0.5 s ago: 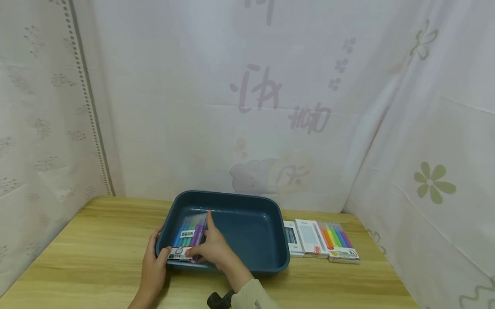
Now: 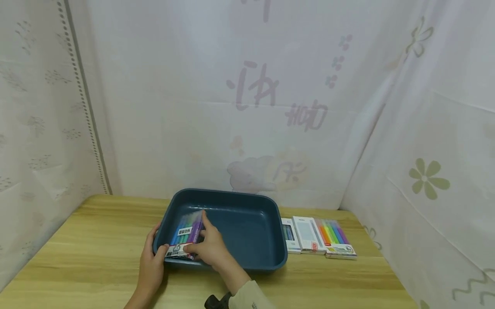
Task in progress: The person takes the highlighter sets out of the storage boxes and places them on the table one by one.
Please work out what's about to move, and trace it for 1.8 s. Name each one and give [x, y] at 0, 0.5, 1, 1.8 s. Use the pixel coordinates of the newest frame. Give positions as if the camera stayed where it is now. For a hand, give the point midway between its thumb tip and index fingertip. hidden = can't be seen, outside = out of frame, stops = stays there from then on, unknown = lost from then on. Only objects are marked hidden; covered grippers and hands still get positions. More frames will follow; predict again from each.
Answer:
clear pack of blue, green and purple highlighters: [186, 233] [190, 230] [202, 227] [251, 221]
right hand: [202, 229] [208, 226] [222, 225] [276, 217]

